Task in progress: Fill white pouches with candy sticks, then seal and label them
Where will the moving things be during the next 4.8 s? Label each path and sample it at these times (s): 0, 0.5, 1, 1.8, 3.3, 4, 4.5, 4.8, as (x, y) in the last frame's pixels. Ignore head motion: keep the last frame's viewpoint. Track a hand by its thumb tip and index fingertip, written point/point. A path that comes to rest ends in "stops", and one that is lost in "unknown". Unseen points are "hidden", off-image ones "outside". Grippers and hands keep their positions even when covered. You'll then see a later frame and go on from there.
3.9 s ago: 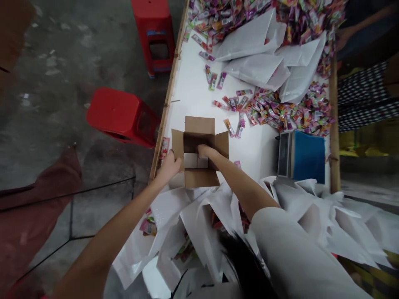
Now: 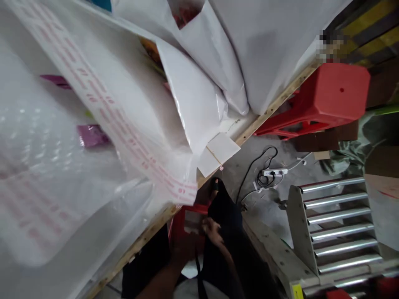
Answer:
white bubble pouch: outside outside outside outside hidden (124, 292) (123, 295) (123, 297)

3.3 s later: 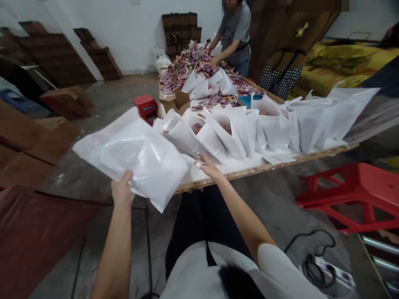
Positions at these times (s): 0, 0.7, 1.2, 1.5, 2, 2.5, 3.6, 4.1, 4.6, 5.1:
folded strip of shipping labels: (277, 156) (277, 156) (277, 156) (277, 156) (277, 156) (277, 156) (278, 157) (253, 166) (227, 189) (182, 173)
white bubble pouch: hidden (203, 196) (204, 196) (203, 198) (204, 197) (202, 199) (201, 202) (202, 207) stops
right hand: (192, 163)/(196, 154) (223, 173)/(226, 176) (178, 163)/(178, 163) unknown

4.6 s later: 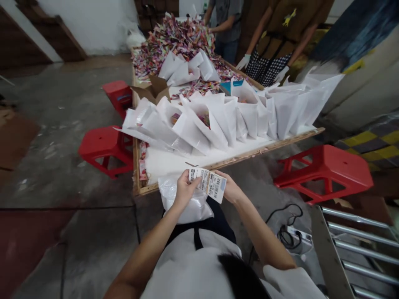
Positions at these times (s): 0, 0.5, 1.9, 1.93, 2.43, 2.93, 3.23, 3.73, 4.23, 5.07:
folded strip of shipping labels: (207, 183) (157, 170) (144, 157) (144, 157) (142, 159) (143, 151) (136, 170) (139, 174) (136, 171) (144, 176)
left hand: (202, 177)/(197, 174) (153, 172)/(148, 170) (150, 162)/(147, 165) (150, 162)/(147, 165) (148, 164)/(146, 167) (141, 167)/(134, 165) (132, 168)/(148, 170) (139, 166)/(143, 166) (127, 157)/(139, 160) (143, 167)/(148, 164)
right hand: (208, 182)/(209, 179) (236, 188)/(239, 188) (158, 159)/(154, 149) (158, 159)/(154, 149) (157, 161)/(153, 152) (153, 148)/(160, 154) (154, 173)/(152, 177) (143, 170)/(146, 163) (153, 184)/(153, 185) (162, 179)/(153, 170)

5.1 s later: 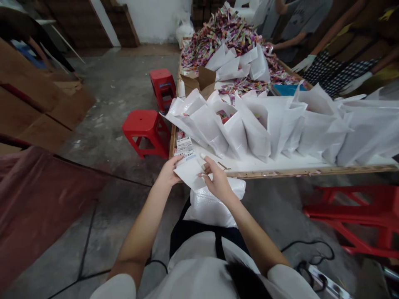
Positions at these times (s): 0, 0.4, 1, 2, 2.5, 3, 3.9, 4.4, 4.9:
folded strip of shipping labels: (190, 166) (191, 175) (196, 174) (191, 175) (191, 175) (172, 163) (189, 173) (185, 176) (179, 180)
white bubble pouch: (215, 203) (215, 203) (215, 203) (215, 203) (215, 203) (215, 203) (216, 201) (207, 187) hidden
single shipping label: hidden hidden hidden hidden (197, 205) (280, 217) (221, 195) (212, 176) hidden
right hand: (202, 173)/(197, 162) (209, 186)/(200, 188) (206, 180)/(210, 165) (211, 193)/(204, 187) (209, 192)/(204, 193) (260, 196)/(275, 188) (237, 196)/(237, 192) (230, 158)/(233, 135) (117, 155)/(118, 140)

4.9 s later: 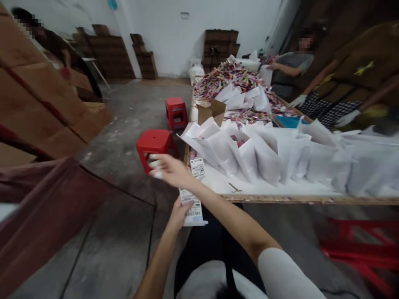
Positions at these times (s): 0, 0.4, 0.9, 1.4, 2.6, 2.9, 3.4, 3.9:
folded strip of shipping labels: (194, 198) (192, 196) (203, 168) (203, 168) (203, 168) (203, 168) (203, 168) (204, 178)
white bubble pouch: (244, 157) (241, 154) (254, 153) (227, 199) (230, 209) (235, 215) (237, 214) (233, 219)
left hand: (196, 197)/(192, 191) (197, 194)/(191, 187) (210, 196)/(191, 180) (215, 203)/(211, 198) (218, 191)/(213, 186) (220, 195)/(215, 190) (218, 193)/(209, 195) (202, 186)/(198, 183)
right hand: (151, 169)/(152, 156) (229, 163)/(236, 158) (250, 166)/(252, 170) (263, 211)/(264, 203) (280, 210)/(282, 212) (252, 191)/(251, 191) (262, 207)/(254, 206) (226, 211)/(222, 201)

